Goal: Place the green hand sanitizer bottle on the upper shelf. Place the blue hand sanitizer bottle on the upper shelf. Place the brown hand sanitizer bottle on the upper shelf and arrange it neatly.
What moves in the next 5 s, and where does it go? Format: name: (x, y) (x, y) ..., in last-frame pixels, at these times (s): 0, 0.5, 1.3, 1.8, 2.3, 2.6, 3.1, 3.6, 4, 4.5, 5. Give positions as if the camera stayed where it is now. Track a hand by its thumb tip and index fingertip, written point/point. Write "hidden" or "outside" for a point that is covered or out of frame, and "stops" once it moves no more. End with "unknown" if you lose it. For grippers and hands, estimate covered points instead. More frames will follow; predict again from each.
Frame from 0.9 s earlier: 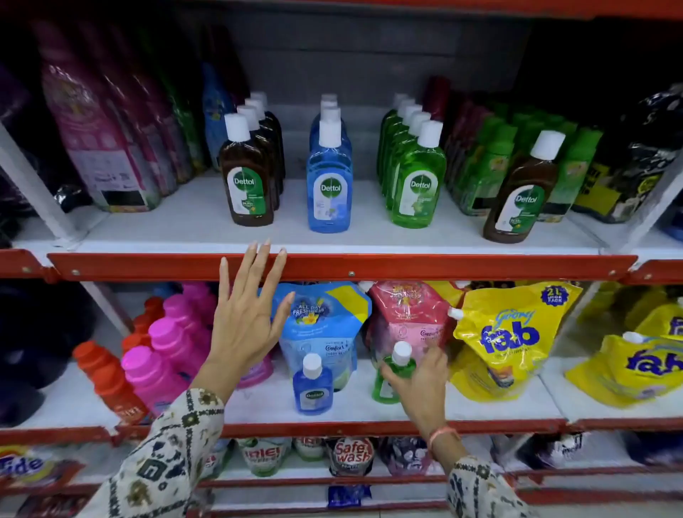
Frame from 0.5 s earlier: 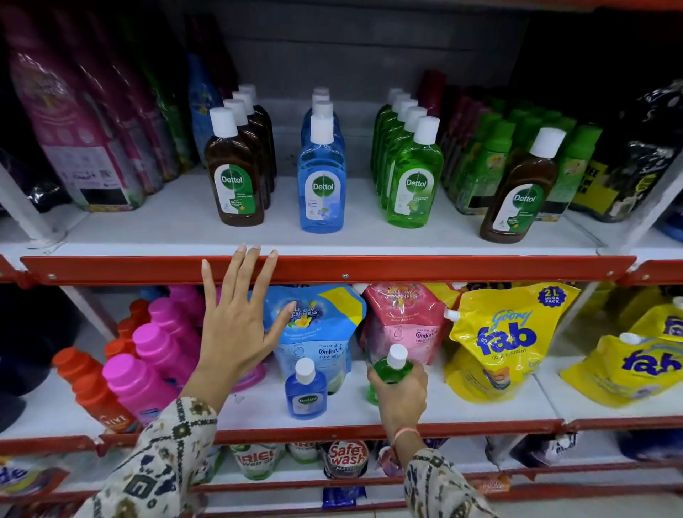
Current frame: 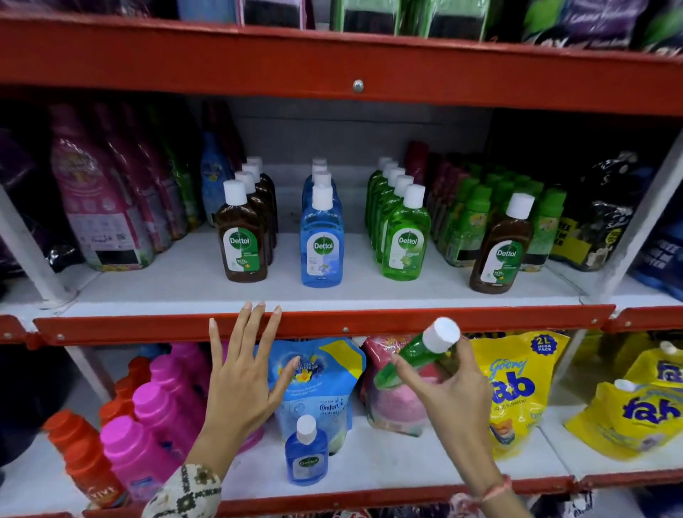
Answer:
green Dettol bottle: (416, 354) (419, 239) (406, 300) (408, 247) stops
blue Dettol bottle: (306, 453) (306, 453) (306, 453) (306, 453) (305, 443) (302, 438) (308, 291) (324, 256) stops
left hand: (294, 357)/(275, 309) (291, 357)/(275, 311) (281, 410)/(269, 359) (256, 336)/(245, 297) (244, 338)/(238, 302) (244, 341)/(238, 306) (246, 346)/(243, 310) (247, 350)/(242, 305) (246, 339)/(241, 313) (245, 334)/(238, 315) (252, 330)/(240, 316)
right hand: (392, 361)/(431, 334) (401, 224)/(439, 195) (387, 289)/(429, 258) (358, 323)/(385, 303) (274, 450)/(323, 429) (278, 447)/(320, 426) (285, 310)/(343, 270) (307, 253)/(346, 225) (304, 254)/(347, 222) (472, 257)/(511, 247) (477, 256)/(529, 254)

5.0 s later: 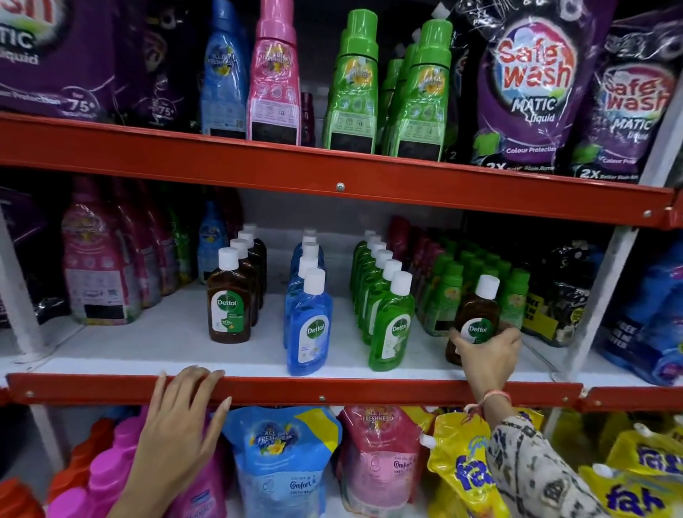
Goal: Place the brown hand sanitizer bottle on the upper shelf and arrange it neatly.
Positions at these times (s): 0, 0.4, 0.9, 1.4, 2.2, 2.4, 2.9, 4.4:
brown Dettol bottle: (476, 323) (388, 315) (225, 319) (222, 321) (213, 320) stops
left hand: (227, 399)/(217, 383) (217, 396)/(208, 377) (159, 392)/(160, 363) (140, 338)/(178, 321) (142, 308)/(193, 320) (134, 310)/(175, 307) (251, 304)/(285, 327) (356, 312)/(378, 325)
right hand: (450, 330)/(498, 331) (351, 332)/(406, 316) (188, 337)/(239, 321) (202, 323)/(241, 319) (213, 323)/(229, 320) (235, 322)/(234, 331) (331, 298)/(306, 304) (437, 322)/(410, 353)

